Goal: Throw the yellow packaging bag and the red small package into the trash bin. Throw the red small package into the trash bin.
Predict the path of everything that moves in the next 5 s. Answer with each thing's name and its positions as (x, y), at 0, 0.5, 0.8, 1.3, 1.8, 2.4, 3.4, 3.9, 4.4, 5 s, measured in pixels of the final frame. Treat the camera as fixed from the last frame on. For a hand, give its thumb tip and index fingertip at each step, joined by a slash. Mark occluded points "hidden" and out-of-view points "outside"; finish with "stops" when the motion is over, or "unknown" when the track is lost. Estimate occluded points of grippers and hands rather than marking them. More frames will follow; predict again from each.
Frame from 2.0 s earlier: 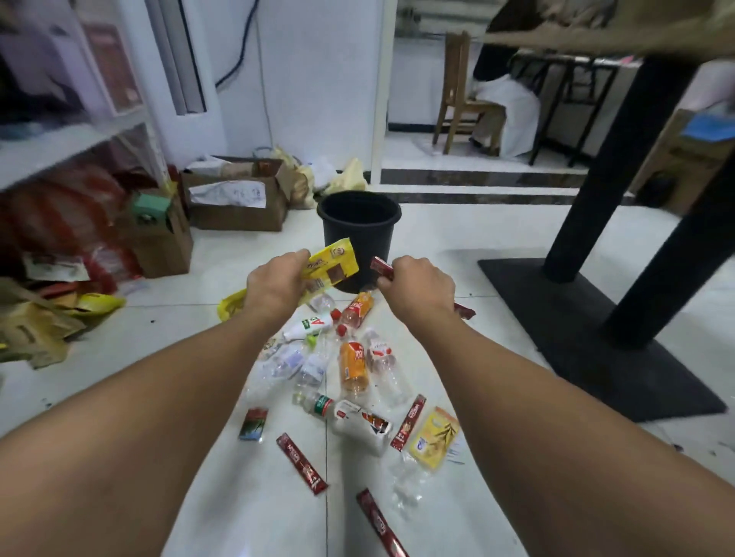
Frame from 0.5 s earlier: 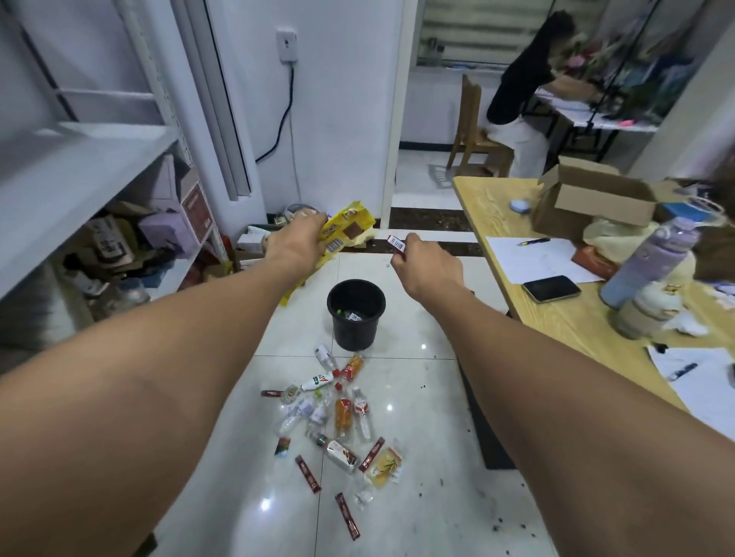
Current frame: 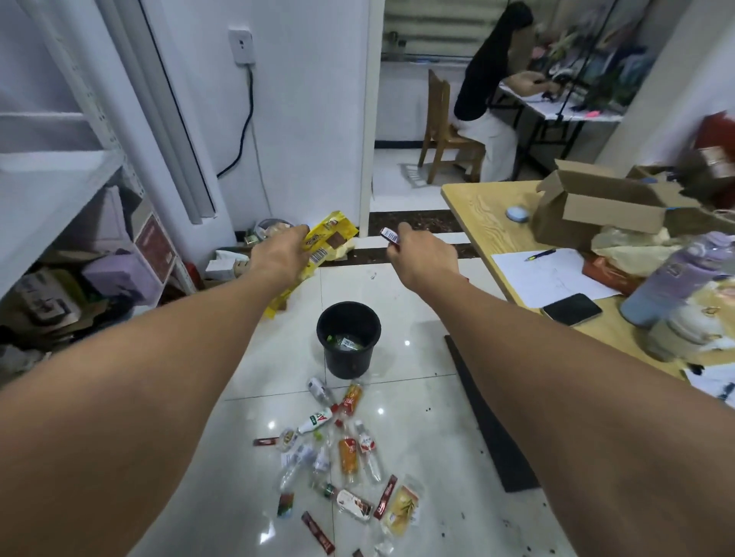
long yellow packaging bag: (312, 255) (300, 244) (318, 264) (341, 308) (349, 333) (356, 346) hidden hidden hidden hidden
red coffee stick packet: (392, 237) (354, 216) (350, 238) (369, 293) (368, 308) (346, 322) hidden hidden hidden hidden
left hand: (307, 247)/(305, 242) (304, 236)/(302, 235) (320, 256)/(320, 254) (339, 303)/(339, 301) (344, 328)/(345, 327) (320, 332)/(318, 326) (323, 353)/(319, 339) (324, 373)/(317, 358) (329, 404)/(321, 389) (317, 442)/(312, 422)
right hand: (392, 240)/(403, 237) (355, 219)/(365, 220) (351, 240)/(358, 240) (368, 295)/(373, 295) (365, 310)/(371, 308) (345, 325)/(350, 321) (349, 354)/(352, 340) (369, 372)/(368, 358) (357, 402)/(354, 386) (341, 439)/(342, 421)

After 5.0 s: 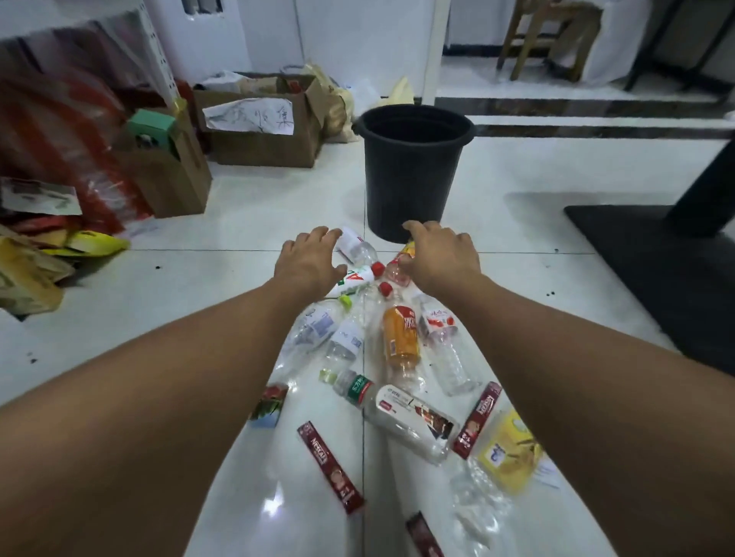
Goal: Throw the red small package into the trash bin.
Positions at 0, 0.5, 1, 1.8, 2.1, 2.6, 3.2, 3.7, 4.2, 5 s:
red coffee stick packet: (331, 466) (331, 466) (331, 466) (331, 463) (331, 459) (319, 467) (279, 265) (290, 150) (400, 90) (376, 116)
red coffee stick packet: (424, 537) (424, 537) (424, 537) (414, 514) (409, 493) (467, 453) (477, 209) (460, 116) (530, 111) (484, 100)
left hand: (345, 261)/(337, 224) (381, 325)/(374, 284) (372, 454)/(367, 408) (330, 486)/(358, 438) (328, 490)/(355, 438) (333, 487)/(348, 456) (317, 259)/(308, 246) (337, 136)/(323, 127) (421, 76)/(406, 66) (401, 106)/(406, 95)
right hand: (401, 251)/(407, 217) (442, 333)/(454, 298) (453, 472)/(458, 433) (408, 556)/(434, 518) (415, 528)/(423, 507) (442, 461)/(439, 434) (476, 205)/(490, 215) (462, 93)/(480, 96) (556, 84)/(571, 90) (491, 73)/(502, 80)

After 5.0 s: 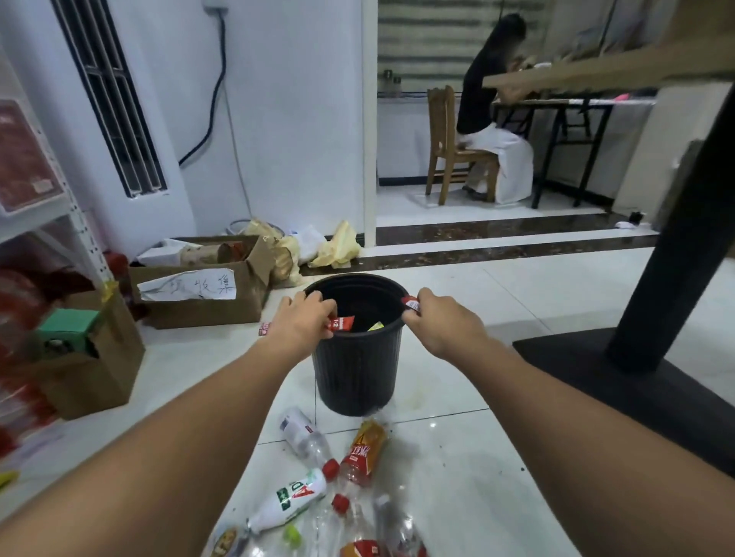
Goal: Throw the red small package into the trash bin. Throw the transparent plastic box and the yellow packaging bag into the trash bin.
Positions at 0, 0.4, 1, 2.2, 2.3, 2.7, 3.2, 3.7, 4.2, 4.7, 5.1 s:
red coffee stick packet: (308, 326) (333, 318) hidden hidden hidden hidden hidden hidden hidden hidden hidden
red coffee stick packet: (412, 304) (402, 306) (397, 314) hidden hidden hidden hidden hidden hidden hidden hidden
left hand: (330, 326)/(334, 311) (345, 321)/(348, 307) (329, 308)/(330, 291) (304, 364)/(297, 342) (298, 386)/(292, 362) (272, 469)/(271, 434) outside/(359, 555) outside outside outside outside
right hand: (411, 307)/(423, 310) (403, 310)/(409, 313) (393, 313)/(400, 319) (346, 362)/(346, 344) (339, 379)/(340, 359) (325, 456)/(329, 429) outside/(455, 552) outside outside outside outside

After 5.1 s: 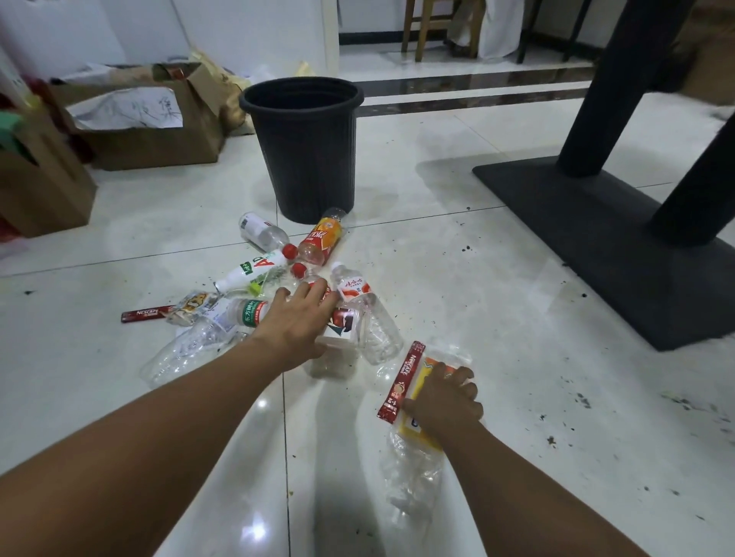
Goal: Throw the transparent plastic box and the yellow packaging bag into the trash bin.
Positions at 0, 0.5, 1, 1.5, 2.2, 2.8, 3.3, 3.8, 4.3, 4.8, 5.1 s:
clear square bottle with white and green label: (299, 318) (288, 313) (277, 296) (248, 281) (193, 168) (200, 24) outside (244, 24) (290, 82) (285, 104) (282, 116)
clear packaging bag with yellow label: (424, 404) (391, 403) (390, 392) (379, 302) (356, 141) outside outside outside (339, 8) (335, 36) (317, 22)
left hand: (327, 346)/(338, 288) (312, 341)/(320, 280) (308, 324)/(315, 260) (288, 302)/(289, 242) (243, 191)/(233, 115) (249, 35)/outside outside (266, 39)/outside (293, 83)/(304, 40) (291, 88)/(287, 58) (255, 76)/(248, 66)
right hand: (397, 398)/(447, 365) (396, 396)/(416, 320) (371, 365)/(388, 365) (394, 309)/(388, 301) (386, 148)/(374, 124) outside outside outside (352, 3)/outside (347, 35)/(343, 25) (325, 17)/outside

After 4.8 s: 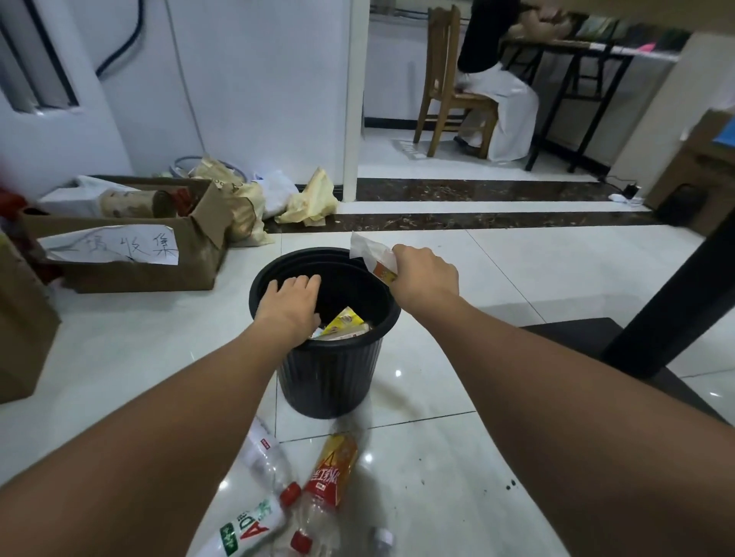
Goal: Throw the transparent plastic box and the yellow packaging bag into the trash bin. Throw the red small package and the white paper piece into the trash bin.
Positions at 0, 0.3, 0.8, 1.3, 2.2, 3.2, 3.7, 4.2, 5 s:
clear packaging bag with yellow label: (382, 266) (365, 252) (317, 265) (319, 300) (290, 310) (318, 314) stops
left hand: (319, 311)/(317, 269) (275, 302)/(268, 279) (248, 304)/(244, 285) (219, 316)/(214, 292) (221, 316)/(221, 291) (192, 300)/(192, 267) (213, 396)/(209, 329) (213, 527)/(209, 436) outside
right hand: (401, 279)/(396, 261) (375, 256)/(378, 233) (312, 265)/(316, 249) (297, 316)/(305, 286) (287, 302)/(274, 280) (287, 300)/(290, 261) (298, 361)/(314, 301) (316, 489)/(329, 395) outside

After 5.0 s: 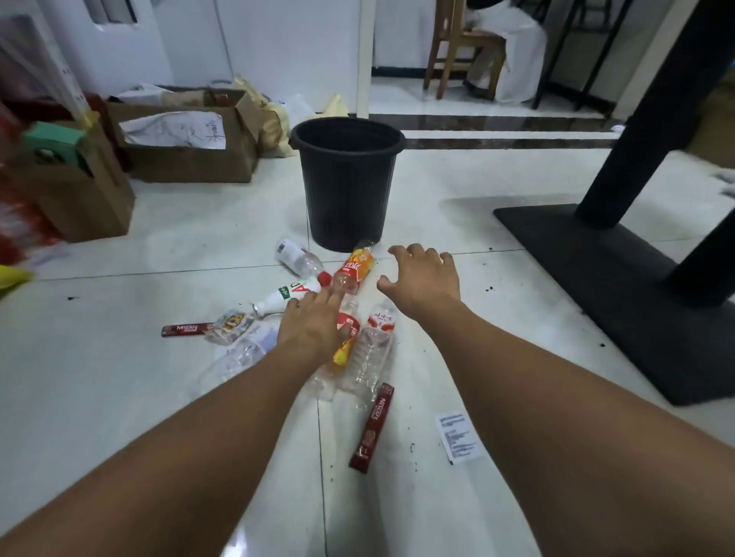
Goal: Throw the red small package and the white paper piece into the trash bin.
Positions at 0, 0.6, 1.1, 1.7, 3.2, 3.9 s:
red coffee stick packet: (372, 427) (372, 427) (387, 410) (385, 396) (341, 168) (372, 21)
white printed paper piece: (459, 436) (459, 436) (459, 436) (450, 435) (415, 176) (458, 14)
left hand: (350, 318)/(341, 281) (394, 406)/(385, 379) (368, 440)/(368, 405) (376, 401)/(369, 390) (338, 181)/(322, 184) (366, 49)/(345, 54)
right hand: (381, 272)/(394, 245) (414, 356)/(426, 333) (438, 386)/(448, 362) (442, 434)/(462, 413) (410, 189)/(418, 172) (439, 41)/(445, 47)

